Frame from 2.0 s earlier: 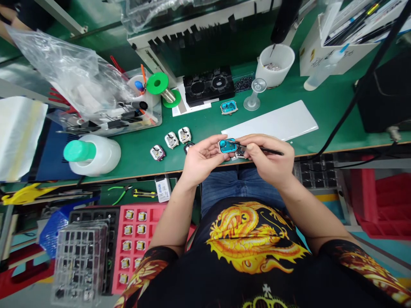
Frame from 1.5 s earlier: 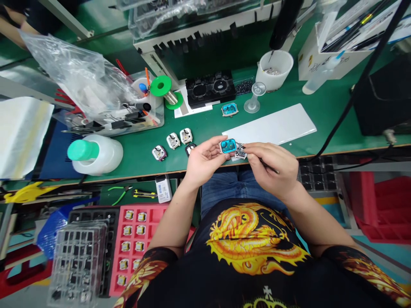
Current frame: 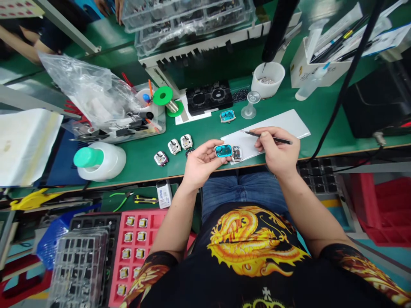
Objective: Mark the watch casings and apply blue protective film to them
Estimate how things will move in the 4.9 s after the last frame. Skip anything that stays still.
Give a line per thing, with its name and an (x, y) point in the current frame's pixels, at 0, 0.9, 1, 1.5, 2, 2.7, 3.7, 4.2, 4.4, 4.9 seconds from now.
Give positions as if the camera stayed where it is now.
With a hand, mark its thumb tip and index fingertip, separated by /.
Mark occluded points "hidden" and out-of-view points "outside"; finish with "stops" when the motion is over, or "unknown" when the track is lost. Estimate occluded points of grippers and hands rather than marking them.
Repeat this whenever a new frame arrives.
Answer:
black tweezers: (270, 138) hidden hidden hidden hidden (269, 147) (263, 134) (261, 128) stops
watch casing with blue film: (223, 151) (217, 146) (216, 148) (218, 147) (214, 144) (210, 136) (214, 124) stops
white watch casing: (237, 153) (226, 152) (226, 154) (231, 151) (237, 147) (248, 149) (242, 146) (243, 142) (243, 143) (236, 138)
left hand: (228, 160)/(223, 144) (220, 157)/(215, 139) (219, 159)/(215, 140) (217, 154)/(217, 143) (215, 155)/(210, 143) (218, 145)/(207, 130) (226, 157)/(226, 157) (235, 157)/(236, 143) (240, 153)/(250, 138) (235, 132)/(236, 133)
right hand: (261, 130)/(254, 132) (223, 166)/(224, 144) (222, 168)/(223, 149) (227, 158)/(228, 148) (233, 155)/(234, 143) (241, 163)/(236, 139) (243, 148)/(243, 135) (258, 132)/(258, 136) stops

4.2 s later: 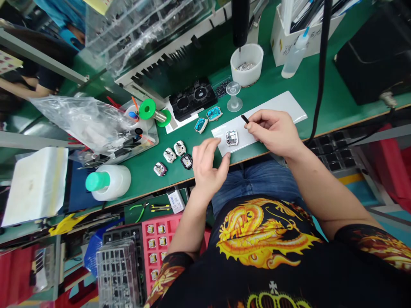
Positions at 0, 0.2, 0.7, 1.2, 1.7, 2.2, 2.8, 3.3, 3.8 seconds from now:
black tweezers: (246, 120) (246, 120) (246, 120) (245, 121) (245, 120) (243, 123) (258, 145) (271, 162) hidden
white watch casing: (232, 138) (233, 138) (225, 134) (215, 149) (215, 146) (210, 146) stops
white backing sheet: (260, 122) (260, 122) (260, 122) (260, 122) (260, 122) (260, 122) (258, 130) (254, 159) hidden
left hand: (228, 154)/(225, 140) (232, 148)/(239, 131) (222, 129)/(225, 129) (211, 142)/(215, 142) (227, 151)/(213, 141) (206, 157)/(207, 144) (214, 151)/(213, 142) (213, 160)/(213, 147) (213, 164)/(217, 144)
right hand: (242, 125)/(247, 128) (241, 125)/(247, 129) (244, 126)/(246, 129) (242, 127)/(247, 130) (241, 127)/(246, 130) (242, 129)/(243, 131) (259, 135)/(259, 126) (272, 160)/(260, 160) unknown

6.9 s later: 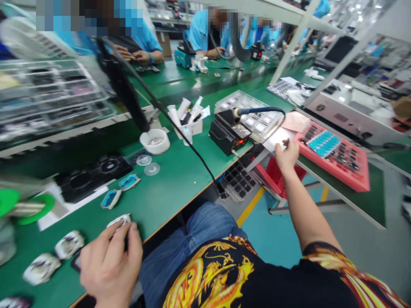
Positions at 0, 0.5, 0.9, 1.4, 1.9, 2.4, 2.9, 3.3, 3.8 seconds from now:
left hand: (139, 224)/(134, 219) (131, 226)/(132, 225) (131, 225)/(134, 224) (133, 226)/(134, 224) (130, 227)/(133, 225) (132, 229)/(135, 228) (133, 229)/(134, 232) (133, 227)/(134, 235) (129, 230)/(131, 233)

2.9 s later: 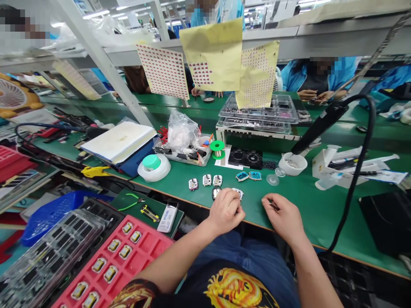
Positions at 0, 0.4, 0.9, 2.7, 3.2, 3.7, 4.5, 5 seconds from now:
black tweezers: (273, 204) (273, 205) (271, 205) hidden hidden hidden hidden (320, 207)
sheet of blue protective films: hidden hidden hidden hidden outside (275, 216) (271, 204) (274, 204)
left hand: (237, 206)/(239, 209) (240, 205)/(239, 211) (236, 204)/(238, 207) (231, 210)/(231, 207) (240, 208)/(238, 210) (240, 207)/(240, 209) (256, 219)/(261, 212) (289, 243)/(291, 222)

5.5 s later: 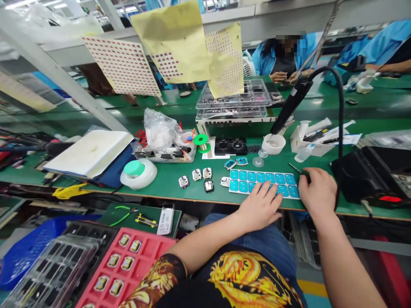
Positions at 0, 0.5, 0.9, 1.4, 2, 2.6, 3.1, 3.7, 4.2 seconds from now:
single blue protective film: hidden hidden hidden hidden hidden (296, 190) (296, 189) (299, 191) (298, 180)
right hand: (303, 175)/(301, 169) (287, 194)/(287, 188) (284, 199)/(281, 194) (298, 194)/(293, 192) (297, 192)/(297, 189) (296, 191)/(298, 186) (295, 191)/(300, 186) (296, 193)/(299, 188) (291, 179)/(296, 178)

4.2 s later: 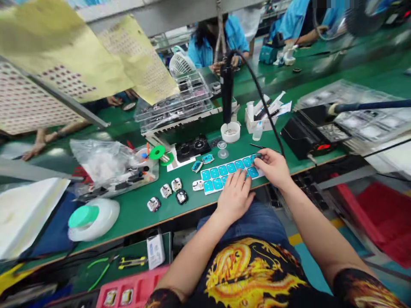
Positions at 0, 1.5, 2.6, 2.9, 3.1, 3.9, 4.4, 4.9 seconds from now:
white watch casing: (198, 185) (199, 183) (209, 180) stops
single blue protective film: (259, 157) (247, 157) (243, 161) (241, 157) (240, 161) (229, 166) (213, 178) (210, 181)
left hand: (253, 192)/(252, 177) (199, 190)/(200, 181) (216, 189)/(212, 174) (217, 190)/(213, 175) (217, 190)/(214, 176) (217, 189)/(210, 176) stops
right hand: (252, 159)/(257, 156) (242, 163)/(245, 156) (240, 162)/(244, 157) (240, 162)/(245, 153) (240, 164)/(244, 158) (230, 167)/(234, 165) (217, 177)/(217, 175) (215, 178)/(214, 180)

